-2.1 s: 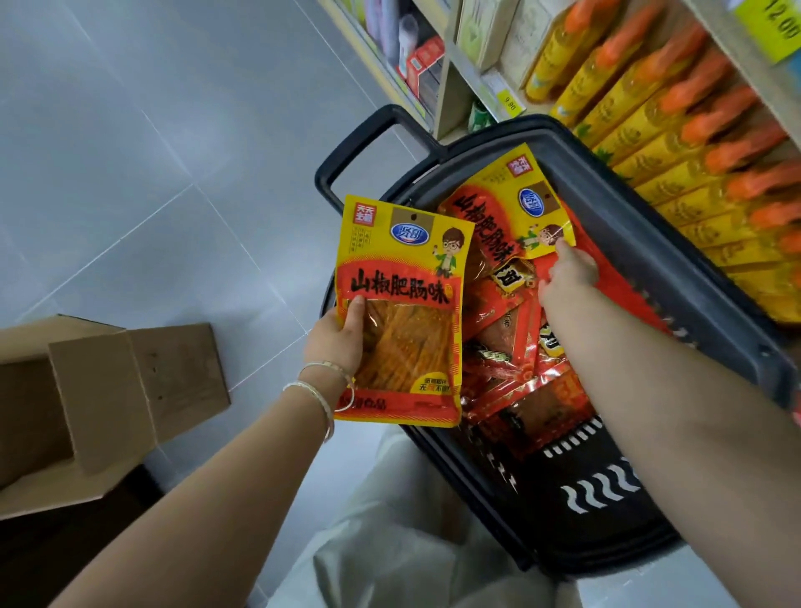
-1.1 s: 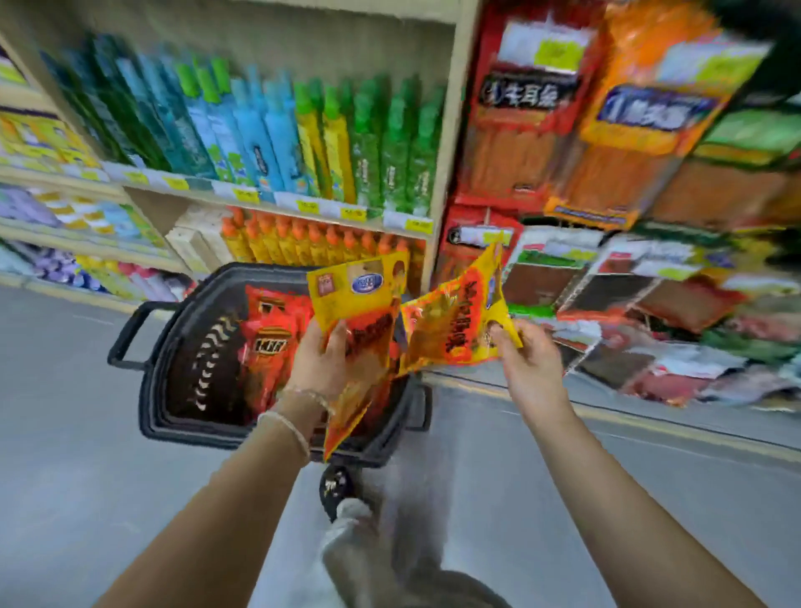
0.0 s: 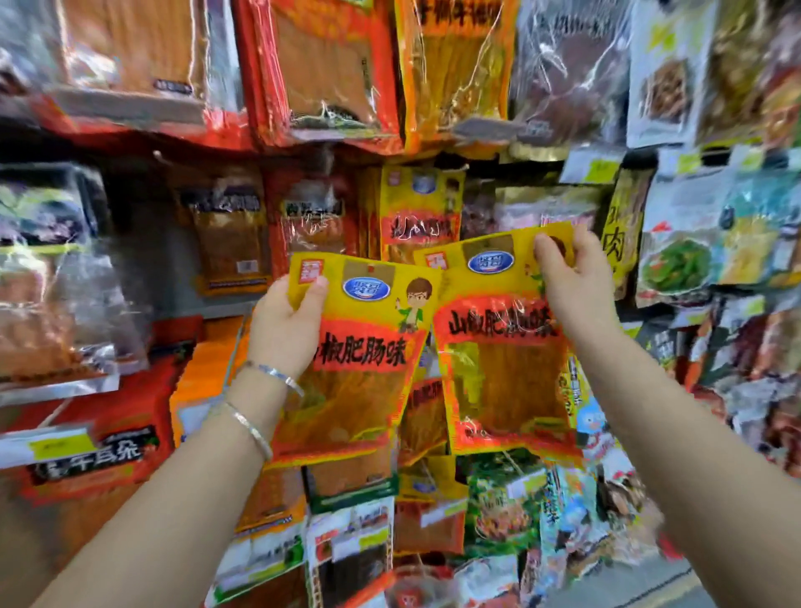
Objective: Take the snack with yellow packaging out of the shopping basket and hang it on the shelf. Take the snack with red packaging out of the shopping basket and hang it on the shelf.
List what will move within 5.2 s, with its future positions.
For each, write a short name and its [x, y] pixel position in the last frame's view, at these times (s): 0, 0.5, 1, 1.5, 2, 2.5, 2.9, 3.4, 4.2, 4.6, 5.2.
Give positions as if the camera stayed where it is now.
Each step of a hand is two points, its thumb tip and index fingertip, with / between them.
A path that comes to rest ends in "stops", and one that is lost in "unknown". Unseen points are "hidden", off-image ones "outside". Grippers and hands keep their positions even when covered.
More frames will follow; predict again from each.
yellow snack packet: [354, 361] [391, 290] [405, 289] [452, 276] [465, 254] [458, 262] [445, 246] [441, 260] stops
yellow snack packet: [503, 341] [514, 237] [506, 243] [503, 254] [503, 254] [503, 254] hidden hidden hidden hidden hidden
left hand: [320, 274]/[324, 281] [360, 202]/[366, 209] [376, 204]/[385, 210] [421, 187]/[432, 192] [446, 182]/[450, 121] [442, 187]/[448, 129] [445, 208]/[437, 146] [310, 561]/[320, 539] unknown
right hand: [538, 236]/[543, 253] [504, 165]/[508, 170] [483, 180]/[487, 186] [507, 179]/[500, 187] [503, 162]/[497, 180] [472, 194]/[487, 194] [459, 237]/[498, 187] [381, 492]/[376, 474] outside outside outside

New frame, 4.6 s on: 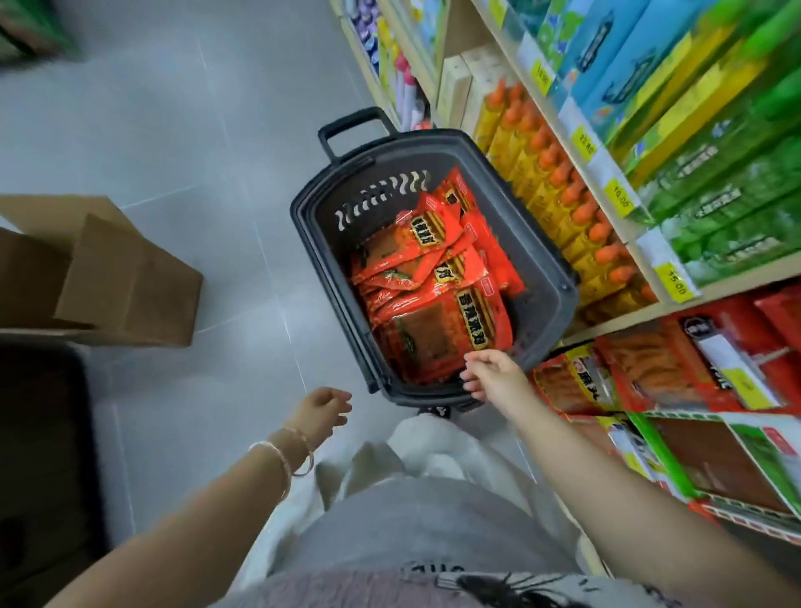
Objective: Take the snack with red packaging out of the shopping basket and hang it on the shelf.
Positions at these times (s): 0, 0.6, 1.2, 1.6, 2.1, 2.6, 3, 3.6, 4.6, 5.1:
red snack packet: [444, 331] [446, 300] [456, 294] [377, 235] [333, 240] [354, 228] [508, 303] hidden hidden hidden
red snack packet: hidden hidden hidden [463, 262] [453, 295] [458, 306] [602, 446] hidden hidden hidden
left hand: [338, 399]/[352, 399] [325, 245]/[335, 248] [383, 214]/[385, 221] [371, 199]/[360, 208] [324, 209]/[311, 214] [345, 196]/[345, 211] [510, 277]/[498, 277] unknown
right hand: [469, 363]/[463, 361] [436, 275]/[432, 287] [494, 284]/[493, 297] [440, 232]/[432, 236] [413, 274]/[417, 279] [477, 301]/[459, 327] [618, 505]/[598, 499] unknown

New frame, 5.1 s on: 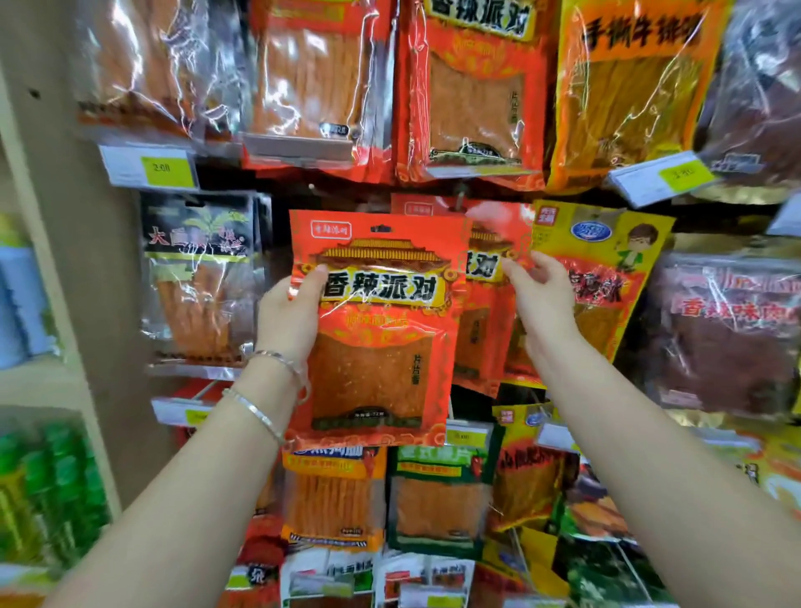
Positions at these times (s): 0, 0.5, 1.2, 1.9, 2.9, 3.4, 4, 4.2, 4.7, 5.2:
red snack packet: [373, 330] [473, 312] [461, 289] [453, 287] [427, 280] hidden hidden hidden hidden hidden
left hand: [323, 265]/[333, 285] [388, 256]/[366, 209] [436, 238]/[427, 167] [398, 322]/[402, 274] [366, 348]/[376, 336] outside outside outside outside outside
right hand: [507, 254]/[521, 253] [525, 212]/[523, 228] [514, 196]/[513, 210] [475, 331]/[482, 290] [427, 357]/[426, 344] outside outside outside outside outside

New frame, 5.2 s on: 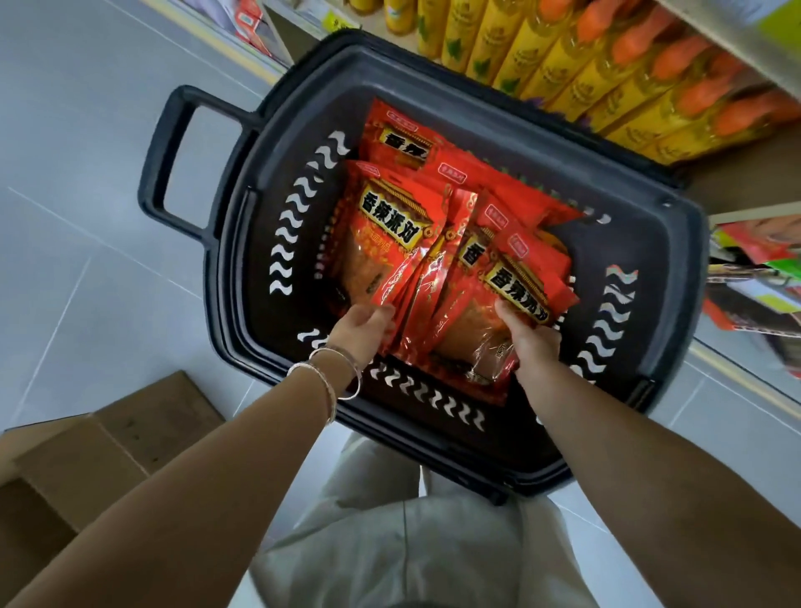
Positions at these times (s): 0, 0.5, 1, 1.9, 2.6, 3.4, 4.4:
red snack packet: [498, 313] [454, 283] [422, 278] [712, 403] hidden hidden hidden
red snack packet: [466, 263] [466, 263] [499, 297] outside hidden hidden hidden
left hand: [390, 303]/[390, 312] [384, 277]/[392, 273] [355, 313]/[360, 288] [727, 334]/[620, 302] unknown
right hand: [493, 300]/[528, 321] [515, 287]/[519, 297] [501, 280]/[523, 305] outside unknown

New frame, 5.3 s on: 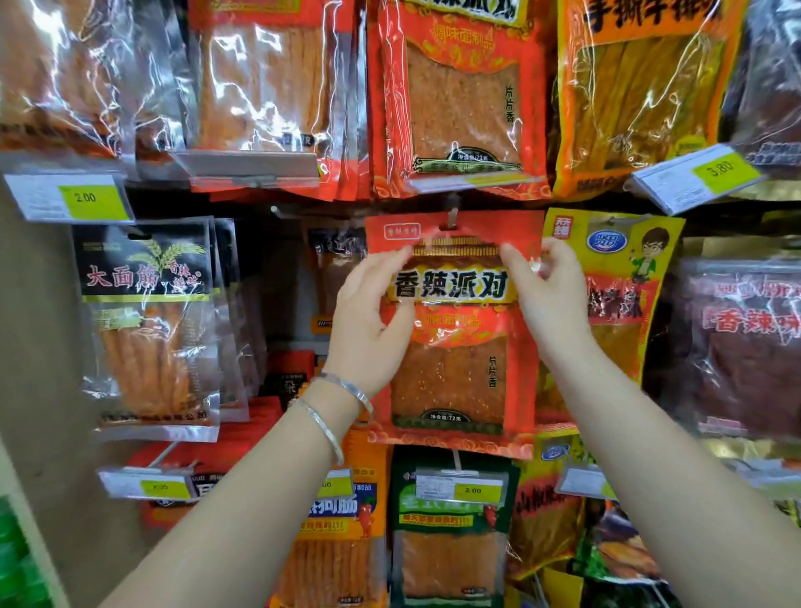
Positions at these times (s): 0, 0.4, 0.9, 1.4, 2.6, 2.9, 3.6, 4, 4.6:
red snack packet: [454, 332] [442, 306] [435, 289] [428, 316] stops
left hand: [407, 298]/[414, 242] [397, 364]/[394, 309] [399, 338]/[393, 303] [323, 479]/[332, 466] outside outside outside outside outside
right hand: [498, 247]/[511, 245] [476, 365]/[471, 317] [450, 332]/[464, 284] [403, 477]/[400, 466] outside outside outside outside outside

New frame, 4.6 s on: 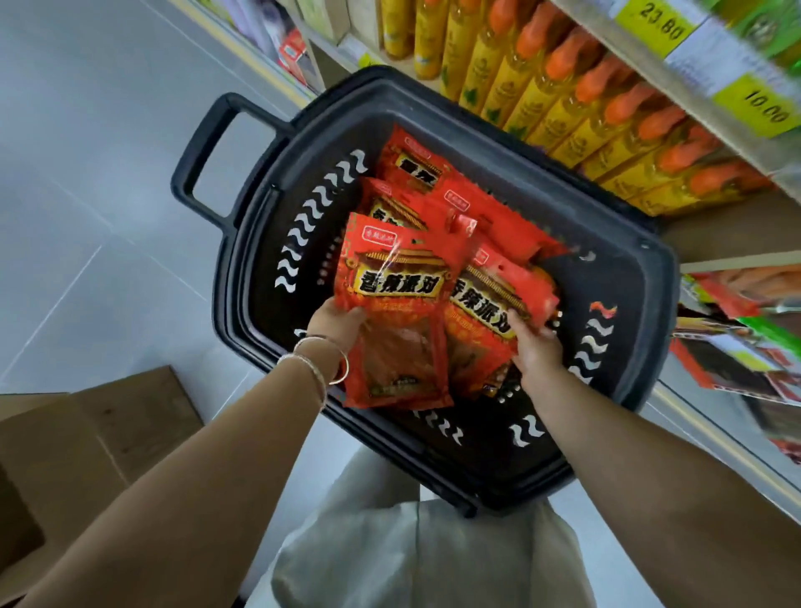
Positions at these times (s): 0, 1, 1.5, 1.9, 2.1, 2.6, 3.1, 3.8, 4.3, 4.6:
red snack packet: [398, 311] outside hidden hidden hidden hidden hidden hidden hidden hidden
red snack packet: [488, 313] outside hidden hidden hidden hidden hidden hidden hidden hidden
left hand: [367, 309]/[366, 308] outside unknown
right hand: [506, 308]/[510, 322] outside unknown

